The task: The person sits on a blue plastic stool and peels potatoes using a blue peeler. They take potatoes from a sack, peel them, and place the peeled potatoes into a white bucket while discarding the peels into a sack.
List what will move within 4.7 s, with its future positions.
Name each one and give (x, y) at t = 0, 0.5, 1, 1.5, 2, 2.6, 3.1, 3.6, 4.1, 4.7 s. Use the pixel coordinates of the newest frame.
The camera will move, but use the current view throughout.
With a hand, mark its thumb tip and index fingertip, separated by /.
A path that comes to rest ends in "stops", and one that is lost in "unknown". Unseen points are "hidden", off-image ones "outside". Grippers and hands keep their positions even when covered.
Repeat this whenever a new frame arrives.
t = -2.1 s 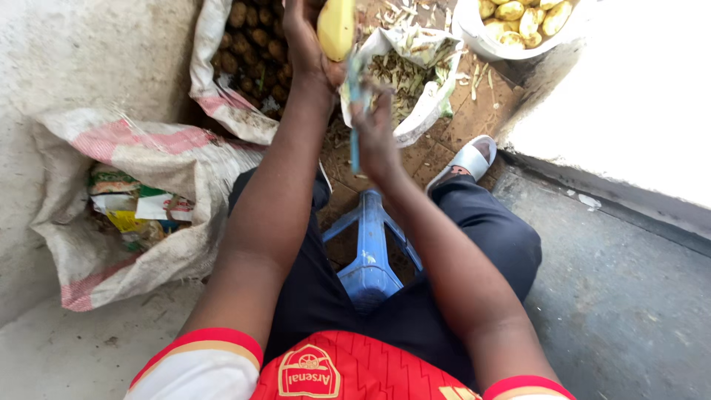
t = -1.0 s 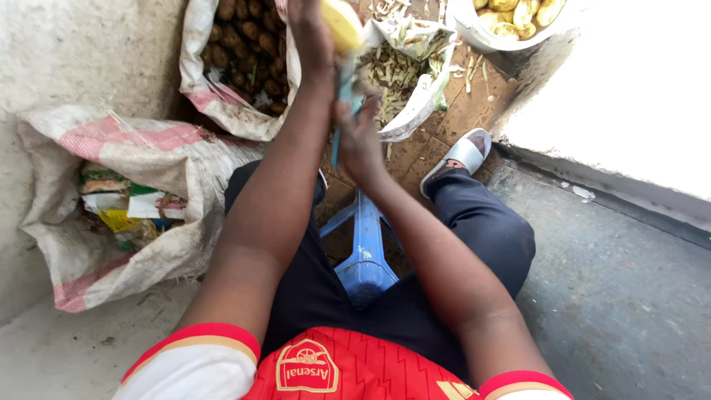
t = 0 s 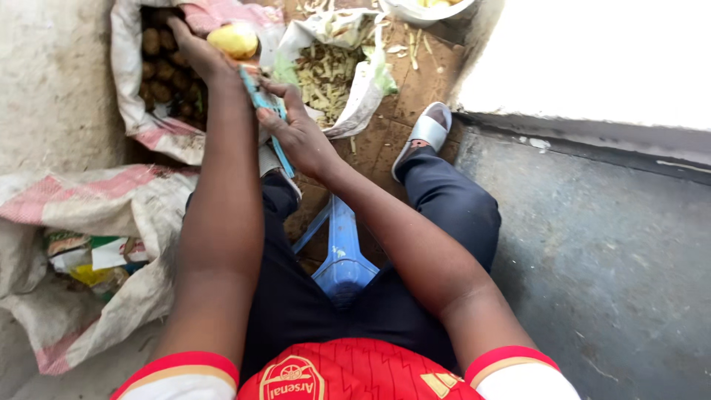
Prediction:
blue peeler: (264, 113) (317, 75) (312, 59) (317, 66) (329, 86) (332, 67) (311, 91) (277, 96) (275, 126) (286, 87)
large oval potato: hidden hidden hidden hidden hidden (262, 72) (283, 17) (251, 16) (249, 29) (236, 14)
left hand: (168, 9)/(192, 6) outside (180, 62)/(193, 70) (206, 111)/(211, 125) (183, 63)/(169, 54) (257, 62)/(249, 51) (287, 24)/outside (247, 21)/outside (226, 4)/outside outside/(247, 6)
right hand: (263, 113)/(267, 93) (319, 69)/(327, 39) (310, 58)/(322, 28) (312, 63)/(326, 48) (319, 86)/(334, 54) (322, 71)/(335, 45) (311, 95)/(318, 69) (276, 102)/(287, 85) (277, 122)/(287, 100) (288, 83)/(295, 57)

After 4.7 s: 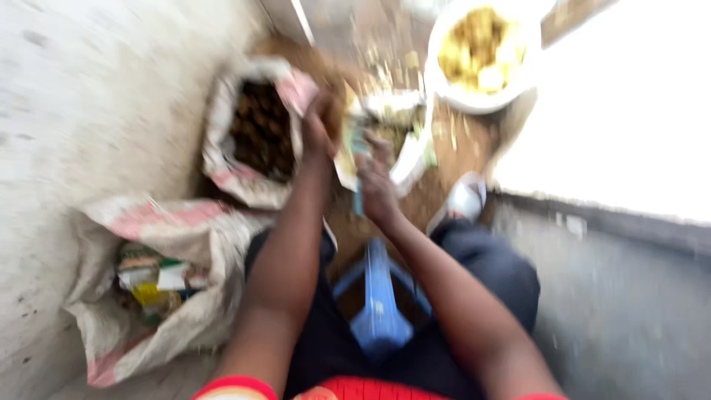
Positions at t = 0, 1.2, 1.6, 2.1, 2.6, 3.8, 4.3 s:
blue peeler: (358, 164) (349, 189) (349, 177) (347, 181) (347, 182) (348, 183) (357, 178)
large oval potato: (332, 111) (348, 124) (326, 115) (333, 117) (333, 121) (324, 125) (331, 127)
left hand: (336, 99)/(341, 107) (340, 104)/(350, 100) (314, 98)/(328, 93) (327, 96)/(331, 95) (333, 96)/(338, 90) (307, 98)/(318, 104) (313, 100)/(323, 108)
right hand: (361, 162)/(368, 143) (351, 182)/(358, 166) (348, 173)/(350, 161) (353, 173)/(360, 157) (343, 172)/(352, 162) (350, 176)/(351, 160) (357, 174)/(359, 160)

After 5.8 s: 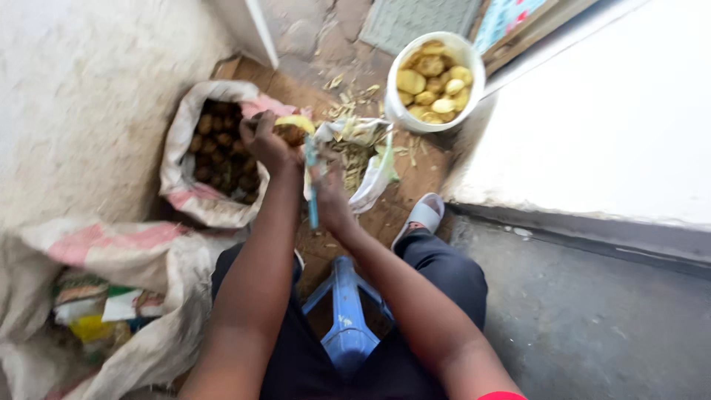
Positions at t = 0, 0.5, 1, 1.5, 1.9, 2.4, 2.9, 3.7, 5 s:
blue peeler: (312, 181) (309, 181) (321, 171) (316, 175) (320, 169) (308, 184) (320, 174) (316, 182) (316, 173)
large oval potato: (293, 130) (305, 121) (310, 128) (311, 134) (310, 141) (300, 127) (314, 140) (287, 128) (304, 131)
left hand: (272, 111)/(261, 119) (288, 116)/(289, 108) (296, 119)/(316, 104) (300, 128)/(310, 115) (299, 116)/(317, 117) (303, 116)/(303, 107) (314, 124)/(322, 113) (270, 110)/(280, 103) (297, 100)/(303, 101)
right hand: (314, 172)/(318, 160) (312, 171)/(319, 159) (311, 168)/(325, 155) (313, 177)/(319, 161) (317, 168)/(328, 157) (306, 186)/(312, 171) (317, 175)/(325, 160) (311, 181)/(316, 170) (317, 172)/(323, 154)

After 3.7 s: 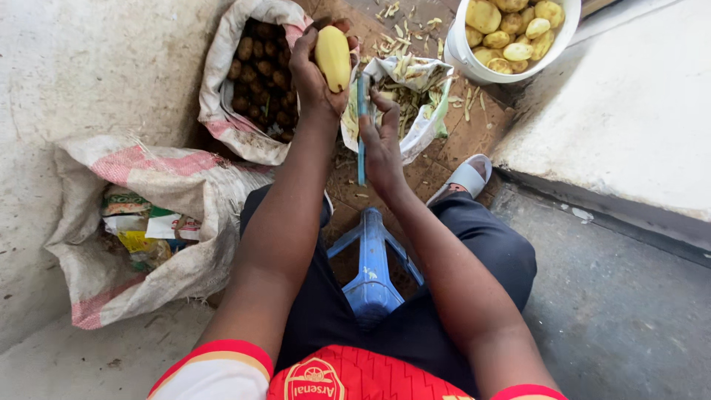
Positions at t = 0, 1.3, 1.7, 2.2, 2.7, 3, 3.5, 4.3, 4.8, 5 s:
blue peeler: (361, 127) (361, 116) (353, 125) (335, 146) (347, 136) (397, 109) (423, 109) (403, 129) (394, 112) (400, 116)
large oval potato: (333, 59) (353, 64) (342, 65) (326, 58) (324, 70) (437, 53) hidden hidden hidden hidden
small potato with dark spot: hidden hidden hidden hidden hidden hidden hidden hidden (336, 70) (364, 89)
left hand: (316, 34)/(329, 27) (349, 24)/(356, 27) (343, 39)/(328, 42) (316, 28)/(325, 26) (312, 59)/(329, 54) (401, 59)/(407, 67) (256, 38)/(271, 43) (281, 70)/(267, 63) (352, 93)/(350, 67) (380, 85)/(363, 86)
right hand: (355, 125)/(362, 113) (363, 116)/(371, 95) (350, 124)/(359, 110) (340, 138)/(350, 125) (352, 135)/(359, 112) (402, 111)/(413, 86) (426, 104)/(436, 83) (403, 120)/(414, 103) (384, 121)/(398, 96) (394, 127)/(403, 106)

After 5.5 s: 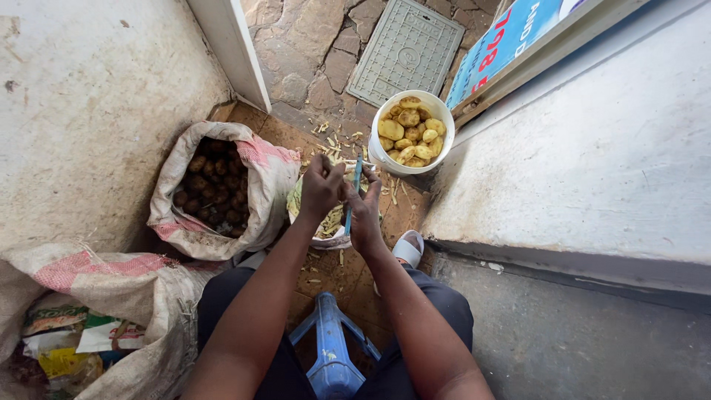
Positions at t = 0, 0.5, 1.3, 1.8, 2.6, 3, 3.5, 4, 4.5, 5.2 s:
blue peeler: (354, 192) (337, 202) (364, 184) (346, 192) (317, 208) (310, 219) (299, 221) (309, 214) (317, 209) (302, 223)
small potato with dark spot: hidden hidden (348, 186) (330, 186) (301, 176) (284, 170) (295, 174) (305, 166) (305, 178) (284, 168)
left hand: (343, 168)/(332, 178) (341, 167)/(333, 191) (318, 156)/(333, 170) (318, 160)/(314, 156) (281, 140)/(296, 159) (255, 143)/(272, 165) (274, 146)/(281, 166) (296, 155)/(291, 164) (292, 146)/(305, 166) (255, 140)/(278, 157)
right hand: (348, 184)/(360, 172) (334, 186)/(347, 173) (363, 181)/(376, 165) (337, 192)/(356, 173) (318, 200)/(321, 191) (310, 212)/(314, 200) (304, 216)/(308, 203) (312, 204)/(317, 198) (319, 203)/(323, 194) (300, 215)/(307, 209)

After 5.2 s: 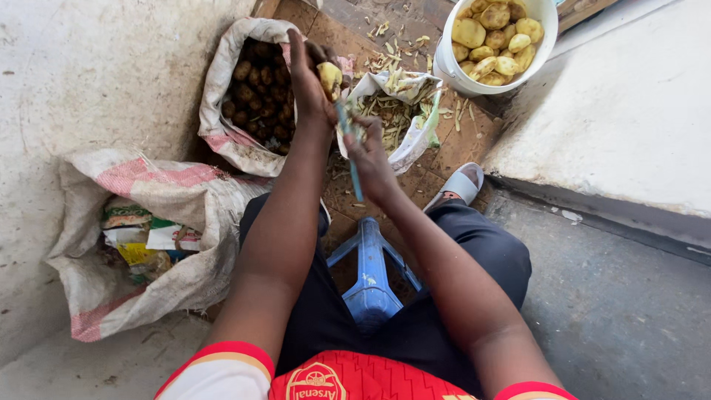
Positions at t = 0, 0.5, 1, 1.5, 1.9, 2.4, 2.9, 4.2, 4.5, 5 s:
blue peeler: (349, 149) (361, 139) (364, 135) (355, 137) (358, 140) (346, 149) (346, 158) (348, 149) (361, 129) (358, 138)
small potato with dark spot: (330, 79) (336, 89) (346, 93) (347, 87) (355, 95) (341, 85) (329, 86) (341, 85) (359, 88) (352, 88)
left hand: (295, 40)/(323, 64) (315, 37)/(331, 71) (314, 47)/(336, 84) (322, 46)/(343, 78) (313, 53)/(349, 80) (293, 54)/(334, 75) (271, 51)/(320, 70) (281, 52)/(331, 69) (314, 56)/(358, 74) (337, 39)/(347, 72)
right hand: (347, 139)/(355, 132) (356, 127)/(360, 116) (362, 126)/(367, 112) (360, 128)/(367, 120) (359, 137)/(361, 128) (347, 145)/(348, 132) (346, 146)/(350, 138) (350, 142)/(346, 132) (362, 128)/(370, 109) (353, 134)/(362, 121)

